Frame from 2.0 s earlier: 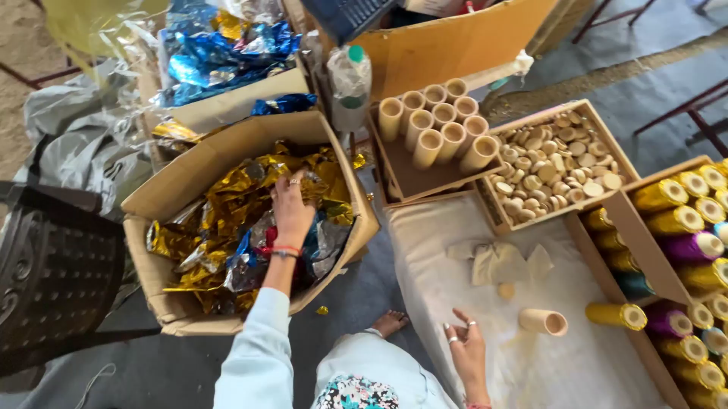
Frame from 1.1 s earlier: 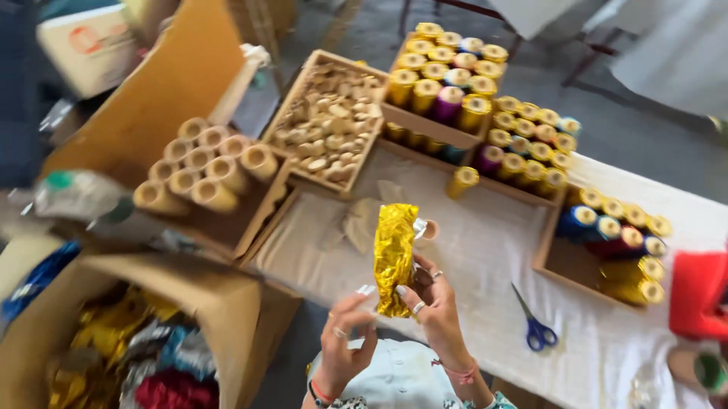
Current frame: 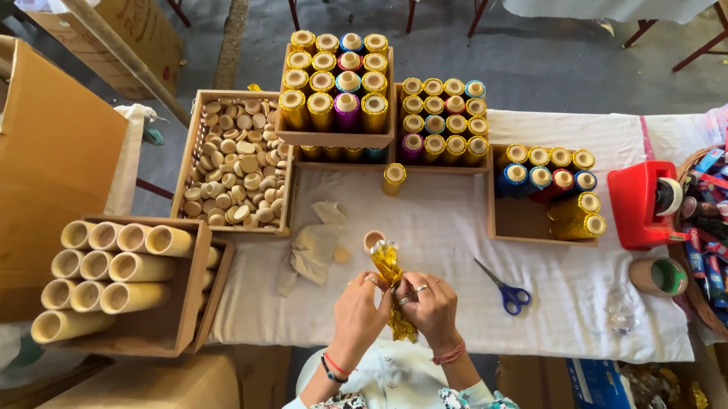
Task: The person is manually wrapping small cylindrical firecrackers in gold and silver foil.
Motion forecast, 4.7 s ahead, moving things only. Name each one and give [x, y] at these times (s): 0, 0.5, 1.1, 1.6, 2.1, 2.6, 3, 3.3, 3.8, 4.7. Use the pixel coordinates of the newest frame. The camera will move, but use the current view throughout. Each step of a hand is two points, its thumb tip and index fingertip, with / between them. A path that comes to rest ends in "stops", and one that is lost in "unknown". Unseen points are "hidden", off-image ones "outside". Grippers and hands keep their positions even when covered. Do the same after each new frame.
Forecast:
gold and silver foil sheet: [391, 284] [396, 281] [406, 291] [395, 283] [384, 276] [387, 284] [384, 286] [382, 285] [401, 290] [421, 264]
left hand: [388, 288]/[383, 286] [373, 281]/[370, 264] [361, 278]/[364, 267] [344, 266]/[345, 266] [395, 297]/[403, 282] [365, 321]/[353, 268] [365, 328]/[352, 270] [366, 326]/[354, 273] [387, 316]/[393, 283] [376, 247]/[361, 228]
right hand: [402, 282]/[404, 275] [417, 275]/[425, 266] [459, 261]/[456, 267] [446, 268]/[443, 273] [425, 269]/[429, 271] [434, 273]/[445, 269] [370, 294]/[372, 268] [388, 294]/[392, 261] [402, 312]/[411, 273] [401, 294]/[439, 267]

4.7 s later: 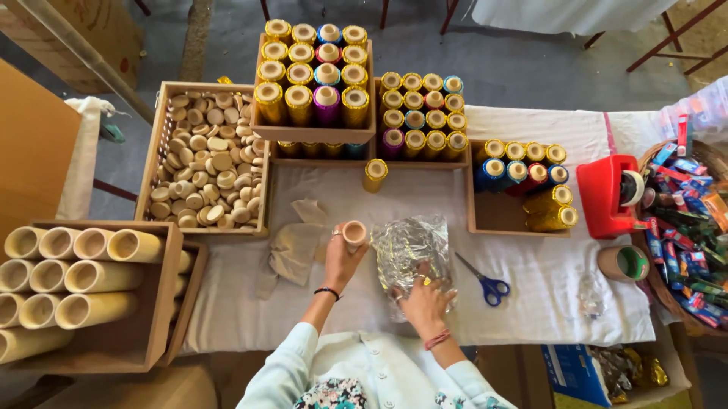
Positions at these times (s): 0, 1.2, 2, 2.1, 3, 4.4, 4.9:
gold and silver foil sheet: [412, 259] [400, 275] [396, 274] [394, 268] [398, 285] [381, 249] [379, 257]
cardboard firecracker tube: [354, 235] [401, 230] [399, 238] [396, 238] [410, 262] [370, 274] [378, 281]
left hand: [368, 244]/[352, 224] [395, 242]/[400, 219] [390, 247]/[388, 232] [389, 250]/[387, 237] [394, 269]/[394, 252] [366, 291]/[373, 266] [367, 289]/[370, 268]
right hand: [392, 290]/[430, 261] [406, 234]/[413, 207] [416, 241]/[407, 231] [418, 249]/[406, 235] [410, 280]/[410, 269] [378, 286]/[375, 270] [401, 290]/[411, 269]

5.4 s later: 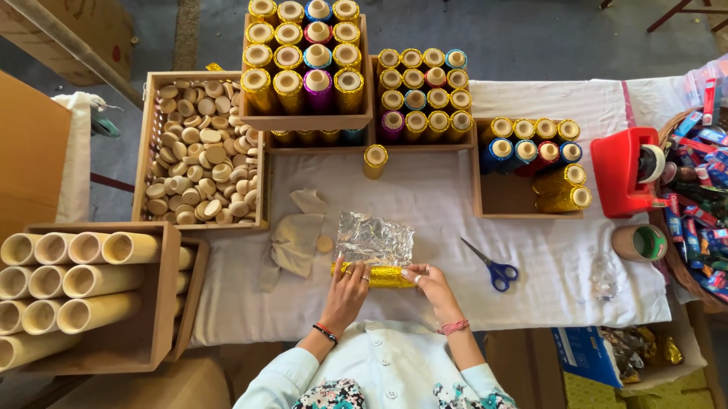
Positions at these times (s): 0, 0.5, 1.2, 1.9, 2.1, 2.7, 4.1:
gold and silver foil sheet: [374, 249] [374, 248] [374, 253] [376, 252] [374, 253] [361, 266] [371, 263]
left hand: [360, 283]/[364, 262] [360, 283]/[365, 265] [364, 283]/[370, 264] [364, 284]/[370, 261] [363, 283]/[369, 258] [365, 282]/[340, 241] [358, 269]/[362, 252]
right hand: [406, 273]/[409, 270] [378, 292]/[378, 268] [390, 242]/[398, 222] [392, 255]/[395, 253] [395, 259]/[393, 258] [386, 286]/[389, 270] [389, 278]/[381, 258]

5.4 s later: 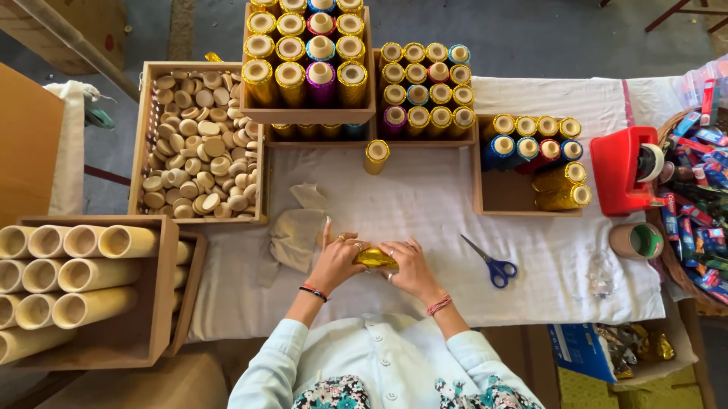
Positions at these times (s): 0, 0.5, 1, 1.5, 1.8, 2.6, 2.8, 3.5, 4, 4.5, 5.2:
gold and silver foil sheet: [373, 258] [371, 256] [368, 258] [371, 257] [368, 250] [390, 305] [388, 303] [410, 261] [409, 251] [387, 251] [385, 249]
cardboard firecracker tube: [373, 258] [371, 256] [368, 258] [371, 257] [368, 250] [390, 308] [389, 305] [410, 259] [410, 248] [387, 253] [385, 251]
left hand: [365, 268]/[367, 246] [362, 269]/[362, 253] [362, 269]/[362, 254] [361, 269]/[361, 255] [364, 267]/[340, 235] [413, 315]/[399, 284] [411, 313]/[398, 282] [382, 309]/[375, 263] [375, 291]/[375, 280] [378, 263]/[377, 242] [379, 253]/[378, 250]
right hand: [384, 277]/[379, 246] [380, 269]/[377, 237] [375, 254]/[373, 250] [380, 268]/[376, 254] [377, 266]/[378, 245] [382, 317]/[403, 282] [387, 316]/[403, 283] [432, 259]/[402, 254] [429, 254]/[409, 247] [390, 266]/[402, 243] [399, 257]/[395, 239]

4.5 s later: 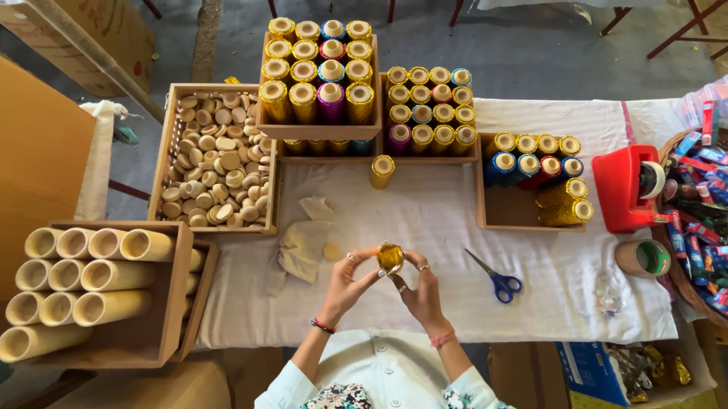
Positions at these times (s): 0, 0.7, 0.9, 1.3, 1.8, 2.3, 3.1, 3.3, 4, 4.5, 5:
left hand: [381, 271]/[380, 250] [383, 262]/[381, 259] [383, 266]/[381, 262] [390, 263]/[391, 249] [389, 263]/[389, 251] [386, 259]/[389, 256] [385, 269]/[394, 252] [391, 263]/[398, 252] [383, 262]/[380, 244] [405, 278]/[399, 250] [392, 279]/[388, 252]
right hand: [393, 274]/[404, 251] [402, 266]/[398, 248] [394, 263]/[395, 253] [401, 260]/[400, 251] [398, 260]/[397, 252] [401, 261]/[404, 251] [391, 283]/[393, 269] [395, 282]/[394, 273] [396, 277]/[397, 269] [409, 276]/[392, 269] [396, 280]/[394, 262]

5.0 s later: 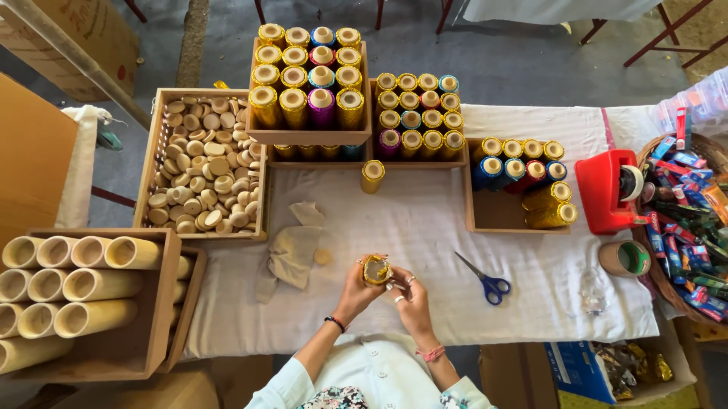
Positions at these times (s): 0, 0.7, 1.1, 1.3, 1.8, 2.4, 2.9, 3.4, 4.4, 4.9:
left hand: [388, 285]/[383, 258] [354, 253]/[364, 242] [349, 260]/[346, 252] [360, 288]/[355, 253] [368, 275]/[373, 258] [363, 272]/[373, 256] [360, 275]/[376, 255] [344, 275]/[357, 255] [366, 277]/[368, 264] [366, 291]/[370, 276]
right hand: [391, 286]/[390, 268] [362, 289]/[367, 265] [363, 287]/[369, 262] [363, 288]/[368, 263] [362, 289]/[371, 261] [374, 275]/[376, 268] [373, 275]/[378, 267] [371, 278]/[366, 265] [376, 284]/[372, 272] [379, 285]/[376, 279]

